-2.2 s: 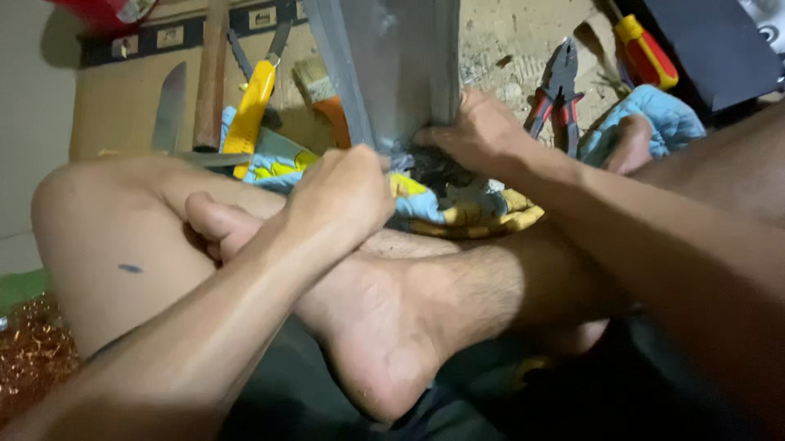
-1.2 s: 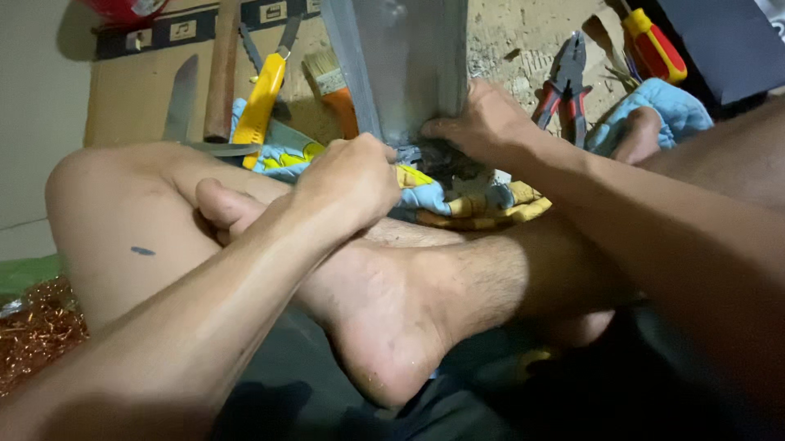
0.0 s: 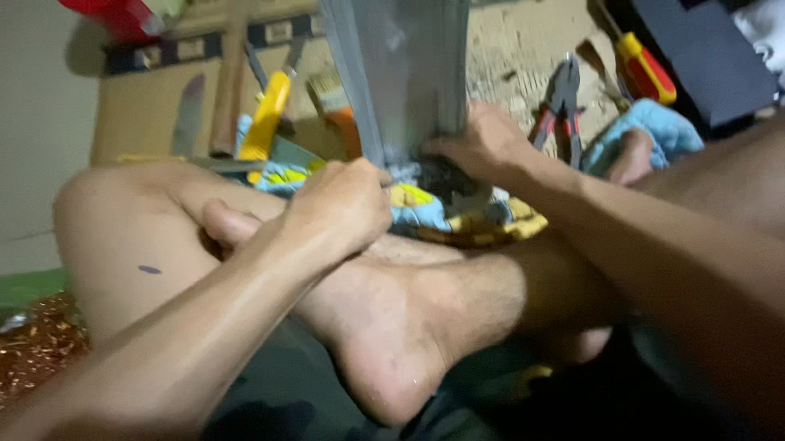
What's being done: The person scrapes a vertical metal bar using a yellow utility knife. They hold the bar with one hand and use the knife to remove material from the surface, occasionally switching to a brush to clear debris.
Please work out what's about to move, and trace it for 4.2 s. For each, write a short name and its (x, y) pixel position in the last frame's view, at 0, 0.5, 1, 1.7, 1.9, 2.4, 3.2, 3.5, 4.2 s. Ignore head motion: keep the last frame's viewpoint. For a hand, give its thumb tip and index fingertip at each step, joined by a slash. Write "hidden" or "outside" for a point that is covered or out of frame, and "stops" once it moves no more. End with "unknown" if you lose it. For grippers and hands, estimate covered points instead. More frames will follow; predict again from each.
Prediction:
left hand: (389, 189)/(389, 207) (388, 190)/(392, 202) (392, 184)/(389, 199) (391, 189)/(391, 201) (392, 193)/(385, 204) (373, 205)/(393, 197) (362, 196)/(392, 183) (366, 189)/(395, 177) (384, 178)/(402, 171)
right hand: (426, 147)/(440, 117) (426, 146)/(439, 122) (424, 149)/(442, 129) (424, 147)/(441, 120) (422, 147)/(438, 118) (426, 142)/(442, 133) (428, 143)/(440, 133) (427, 141)/(442, 131) (429, 143)/(452, 139)

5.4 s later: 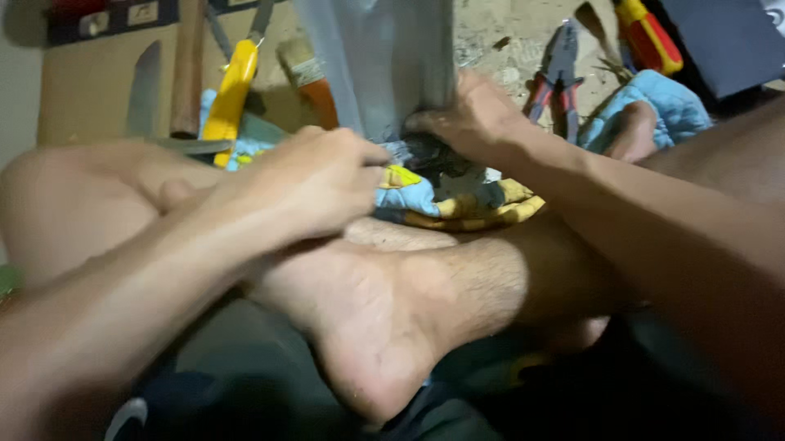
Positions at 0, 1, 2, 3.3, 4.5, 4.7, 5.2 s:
left hand: (366, 174)/(397, 174) (382, 185)/(394, 183) (374, 196)/(392, 192) (375, 202)/(392, 205) (380, 201)/(399, 195) (377, 203)/(408, 191) (372, 196)/(399, 185)
right hand: (410, 124)/(427, 100) (406, 124)/(417, 106) (407, 124)/(433, 133) (407, 124)/(417, 122) (411, 119)/(433, 126) (410, 124)/(440, 123) (405, 123)/(423, 123)

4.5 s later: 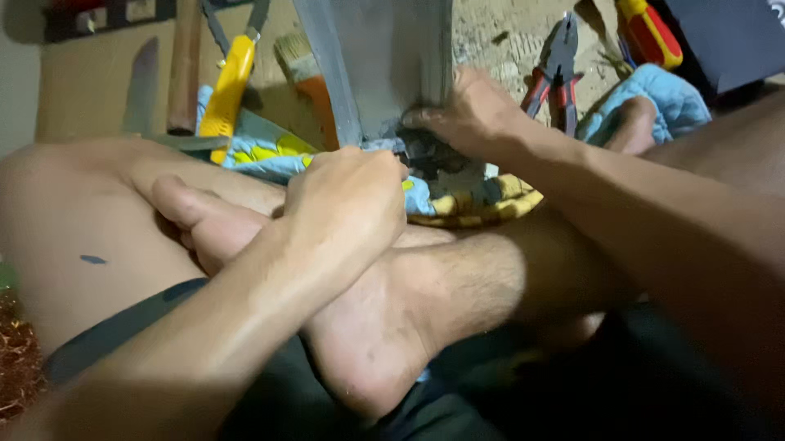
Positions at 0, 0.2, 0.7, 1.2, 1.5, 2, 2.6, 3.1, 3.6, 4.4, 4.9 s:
left hand: (376, 197)/(396, 192) (373, 200)/(405, 188) (369, 193)/(397, 182) (368, 190)/(400, 171) (372, 188)/(399, 181) (373, 189)/(386, 192) (361, 183)/(400, 166) (382, 180)/(401, 177) (356, 176)/(397, 159) (376, 159)/(402, 156) (354, 171)/(389, 158)
right hand: (409, 116)/(431, 123) (408, 121)/(438, 120) (403, 120)/(421, 119) (404, 119)/(423, 109) (410, 124)/(424, 109) (404, 124)/(416, 107) (405, 119)/(430, 123) (408, 126)/(428, 125) (406, 121)/(433, 120) (407, 122)/(429, 121) (403, 117)/(425, 119)

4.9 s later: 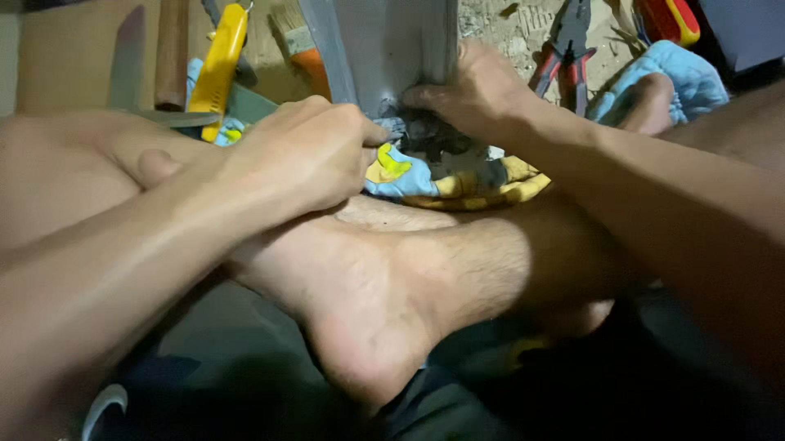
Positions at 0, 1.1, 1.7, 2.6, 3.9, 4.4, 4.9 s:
grey metal channel bar: (388, 56) (383, 44) (378, 29) outside outside outside outside
orange-handled paintbrush: (303, 56) (303, 56) (303, 56) (314, 37) outside outside hidden
left hand: (353, 152)/(390, 140) (354, 152)/(382, 140) (382, 151)/(399, 131) (327, 62)/(316, 58) (407, 7)/(383, 7) outside (401, 41)/(412, 56)
right hand: (404, 97)/(427, 100) (406, 99)/(427, 96) (401, 90)/(427, 88) outside outside outside outside

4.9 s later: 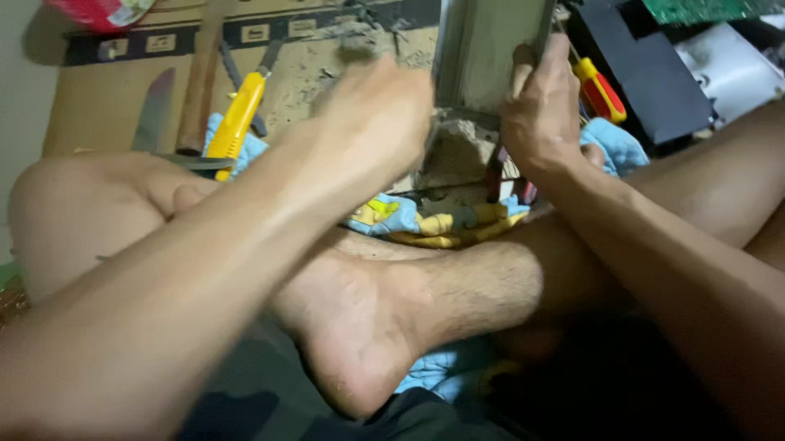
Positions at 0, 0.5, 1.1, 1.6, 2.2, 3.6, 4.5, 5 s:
grey metal channel bar: (488, 56) (502, 61) (479, 65) (494, 65) (470, 79) (436, 97) (430, 93) (429, 90)
orange-handled paintbrush: hidden hidden hidden (346, 57) (303, 83) stops
yellow utility knife: (184, 162) (184, 162) (184, 162) hidden hidden (268, 109) (269, 123) (261, 141)
left hand: (396, 113)/(404, 123) (412, 67)/(432, 83) (392, 143)/(404, 159) (295, 111)/(345, 69) (296, 173)/(307, 180) (282, 97)/(283, 89) (382, 132)/(358, 150) (381, 137)/(354, 155)
right hand: (550, 61)/(542, 72) (526, 107)/(530, 84) (541, 115)/(529, 91) (537, 69)/(550, 58) (496, 94)/(504, 78) (457, 125)/(462, 101) (458, 126)/(458, 106) (459, 126)/(454, 119)

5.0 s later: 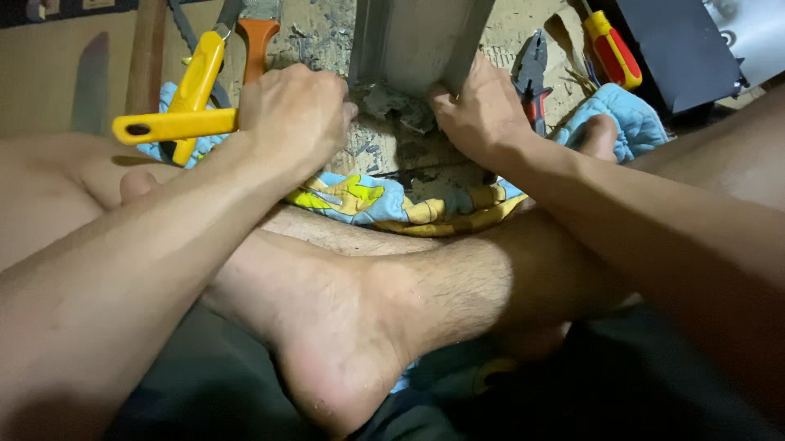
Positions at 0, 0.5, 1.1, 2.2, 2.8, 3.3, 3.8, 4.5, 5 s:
grey metal channel bar: (415, 51) (412, 54) (412, 57) (413, 63) (414, 59) (421, 52) (419, 49) (422, 30) (416, 46)
yellow utility knife: (202, 123) (211, 142) (218, 119) (230, 150) (230, 149) (221, 143) (224, 143) (208, 86) (231, 32)
left hand: (360, 110)/(329, 131) (357, 109)/(333, 139) (361, 111)/(336, 126) (329, 116)/(338, 132) (335, 112)/(341, 139) (340, 106)/(339, 133) (363, 111)/(348, 127) (357, 113)/(349, 136) (360, 101)/(345, 124)
right hand: (450, 94)/(444, 86) (446, 95)/(446, 76) (442, 87)/(443, 82) (443, 90)/(442, 62) (453, 95)/(445, 94) (449, 95)/(446, 67) (445, 98)/(442, 90) (422, 115)/(435, 124) (427, 115)/(431, 116)

